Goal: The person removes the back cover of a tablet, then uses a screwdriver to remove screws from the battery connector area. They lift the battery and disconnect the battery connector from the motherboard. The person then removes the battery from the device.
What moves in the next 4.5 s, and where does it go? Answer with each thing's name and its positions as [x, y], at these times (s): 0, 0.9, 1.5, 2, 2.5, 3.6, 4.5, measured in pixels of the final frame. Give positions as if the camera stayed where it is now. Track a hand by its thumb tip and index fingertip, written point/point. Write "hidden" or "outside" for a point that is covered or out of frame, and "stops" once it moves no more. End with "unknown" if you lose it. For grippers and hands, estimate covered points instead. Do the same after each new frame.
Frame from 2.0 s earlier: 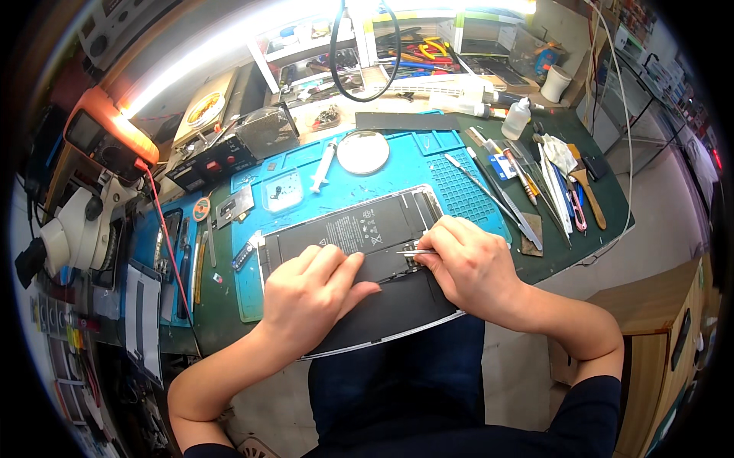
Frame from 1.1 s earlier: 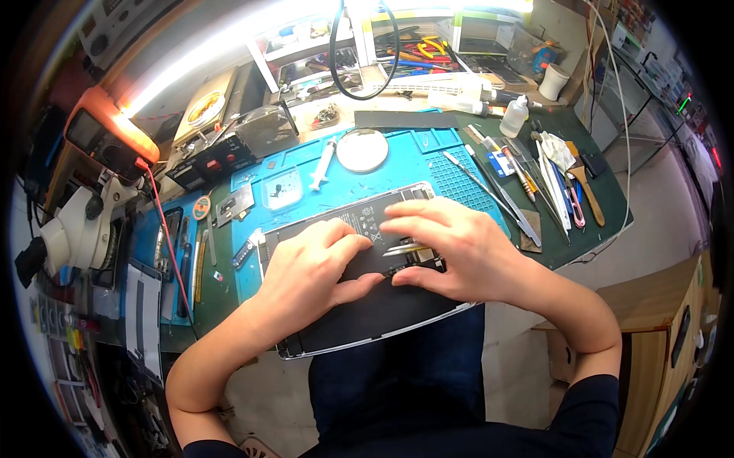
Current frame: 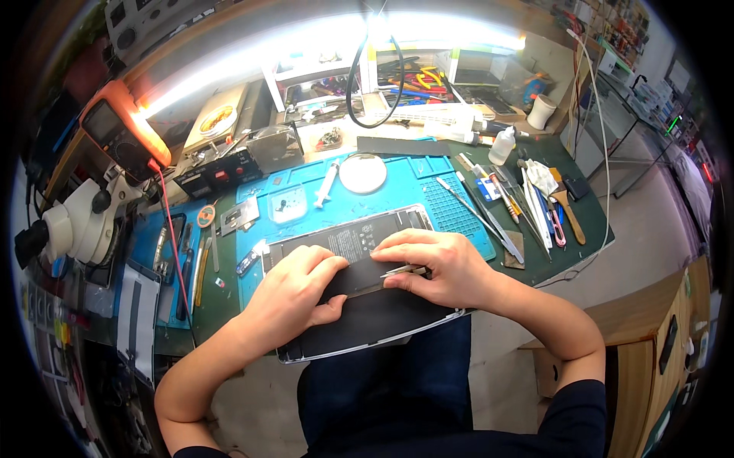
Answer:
gold-handled tweezers: [407, 270] [420, 265] [425, 265] [465, 247] stops
copper and silver precision screwdriver: [503, 198] [503, 198] [503, 198] [503, 198] [500, 184] [296, 285] [281, 292]
long black logic board cover plate: [362, 276] [357, 278] [340, 285] [346, 284] stops
left hand: [342, 301]/[342, 264] [320, 303]/[324, 273] [293, 269]/[307, 253] [285, 260]/[296, 242] [259, 245]/[264, 225] [298, 310]/[306, 301] [296, 310]/[294, 264]
right hand: [389, 286]/[380, 259] [394, 285]/[383, 251] [401, 285]/[392, 256] [483, 199]/[485, 192] [510, 196]/[515, 183] [306, 297]/[266, 268] [304, 297]/[253, 282]

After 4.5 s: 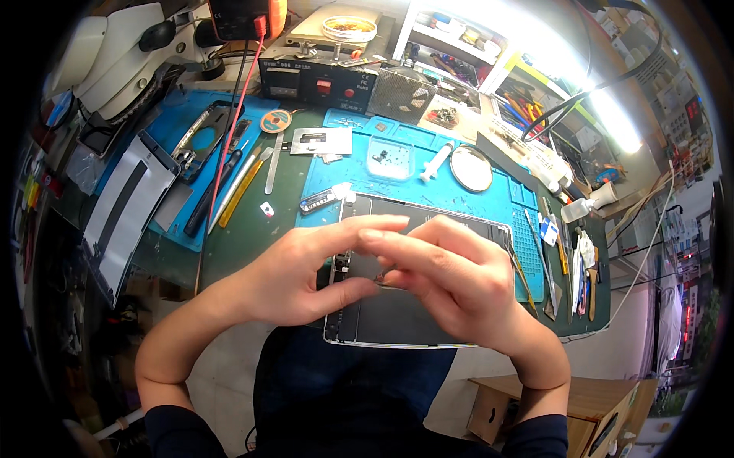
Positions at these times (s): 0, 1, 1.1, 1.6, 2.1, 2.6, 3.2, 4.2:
copper and silver precision screwdriver: [387, 266] [408, 259] [427, 256] [487, 247] [497, 264] [502, 273] [566, 259] hidden
long black logic board cover plate: [423, 274] [423, 274] [423, 274] [423, 274] [423, 274] [428, 275] [473, 247] [532, 190]
round shiny metal dish: [471, 168] [471, 168] [471, 168] [471, 168] [471, 168] [471, 168] [471, 168] [453, 175]
left hand: [366, 284]/[397, 233] [376, 290]/[376, 259] [372, 285]/[372, 264] [389, 260]/[390, 252] [381, 151]/[381, 143] [394, 289]/[411, 258] [466, 216]/[461, 203] [411, 188]/[402, 146]
right hand: [399, 277]/[364, 240] [407, 266]/[389, 201] [422, 256]/[413, 192] [470, 246]/[500, 173] [461, 291]/[471, 244] [465, 282]/[470, 272] [534, 258]/[523, 255] [458, 195]/[482, 159]

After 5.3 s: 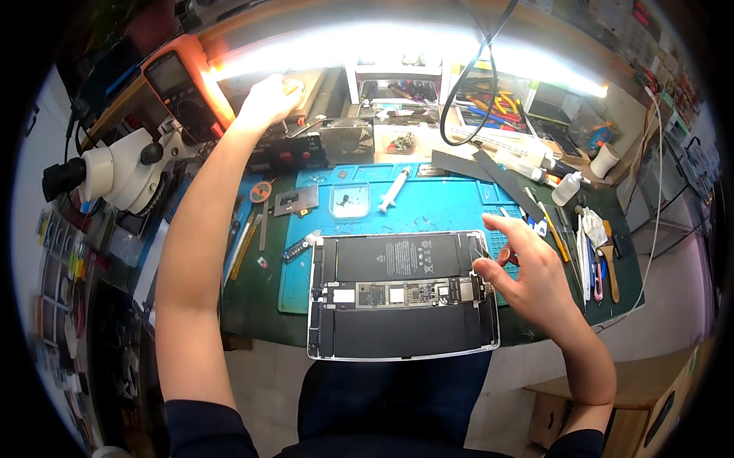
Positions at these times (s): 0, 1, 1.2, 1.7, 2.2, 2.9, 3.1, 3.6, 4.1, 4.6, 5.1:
gold-handled tweezers: [515, 302] [515, 302] [498, 261] [468, 298] [459, 298] [458, 296] [457, 298] [464, 307] [503, 282] [513, 274] [506, 291]
left hand: [303, 90]/[291, 87] [338, 354]/[342, 350] [338, 357]/[340, 351] [377, 372]/[384, 329] [390, 371]/[413, 325] [390, 369]/[414, 325] [390, 369]/[414, 325] [420, 370]/[447, 306] [436, 343]/[462, 305] [458, 332]/[480, 305] [460, 301]/[463, 294]
right hand: [478, 266]/[490, 221] [511, 290]/[511, 271] [513, 286]/[513, 264] [477, 308]/[487, 296] [470, 307]/[476, 298] [467, 305]/[473, 295] [468, 306]/[473, 297] [471, 313]/[474, 303] [508, 290]/[512, 281] [514, 282]/[512, 272] [509, 300]/[508, 290]

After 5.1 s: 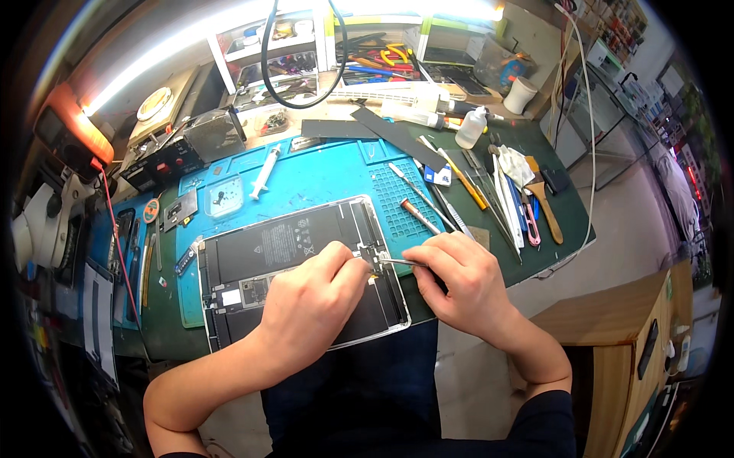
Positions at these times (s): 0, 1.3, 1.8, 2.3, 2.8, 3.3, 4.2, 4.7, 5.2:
gold-handled tweezers: [401, 262] [397, 267] [395, 267] [397, 263] [395, 265] [393, 261] [387, 250] [383, 252] [390, 251]
left hand: [359, 280]/[359, 273] [354, 299]/[363, 245] [349, 292]/[357, 242] [347, 291]/[353, 243] [349, 294]/[357, 246] [345, 291]/[353, 242] [343, 295]/[344, 244] [347, 297]/[346, 246] [347, 303]/[350, 245]
right hand: [420, 267]/[414, 257] [425, 265]/[416, 260] [422, 261]/[411, 257] [419, 256]/[409, 251] [416, 254]/[406, 253] [415, 246]/[406, 244] [406, 260]/[410, 259] [409, 268]/[413, 270] [400, 259]/[405, 256]

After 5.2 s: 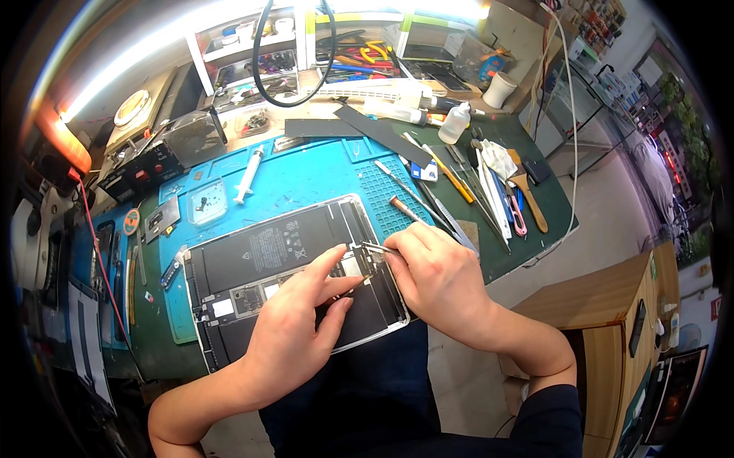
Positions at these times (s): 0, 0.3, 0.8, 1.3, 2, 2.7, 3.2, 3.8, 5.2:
gold-handled tweezers: [381, 248] [383, 246] [444, 203] hidden hidden hidden hidden hidden hidden
copper and silver precision screwdriver: [406, 212] [406, 212] [406, 212] [402, 211] [392, 220] [384, 220] [385, 216] [402, 220] [399, 235]
left hand: [342, 304]/[342, 245] [353, 330]/[356, 258] [370, 353]/[371, 279] [347, 260]/[363, 243] [355, 263]/[370, 249] [396, 248]/[391, 192] [382, 247]/[379, 196] [363, 256]/[366, 244] [368, 262]/[366, 250]
right hand: [391, 256]/[397, 253] [395, 257]/[399, 250] [438, 209]/[439, 189] [396, 218]/[396, 187] [387, 227]/[377, 182] [386, 226]/[362, 176] [380, 226]/[362, 166] [400, 225]/[392, 162] [391, 242]/[370, 202]

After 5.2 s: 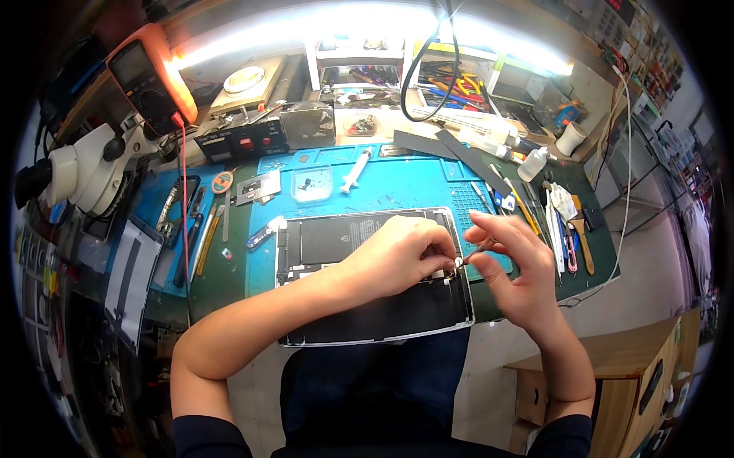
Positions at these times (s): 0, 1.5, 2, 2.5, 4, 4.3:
copper and silver precision screwdriver: [484, 246] [493, 241] [493, 241] [515, 232] [495, 239] [490, 238]
left hand: [447, 267]/[447, 258] [436, 263]/[438, 257] [439, 265]/[442, 257] [381, 164]/[376, 159] [395, 174]/[395, 168] [446, 256]/[452, 248]
right hand: [476, 252]/[469, 215] [487, 248]/[500, 196] [486, 246]/[500, 193] [512, 235]/[538, 190] [489, 244]/[498, 200] [489, 243]/[495, 197]

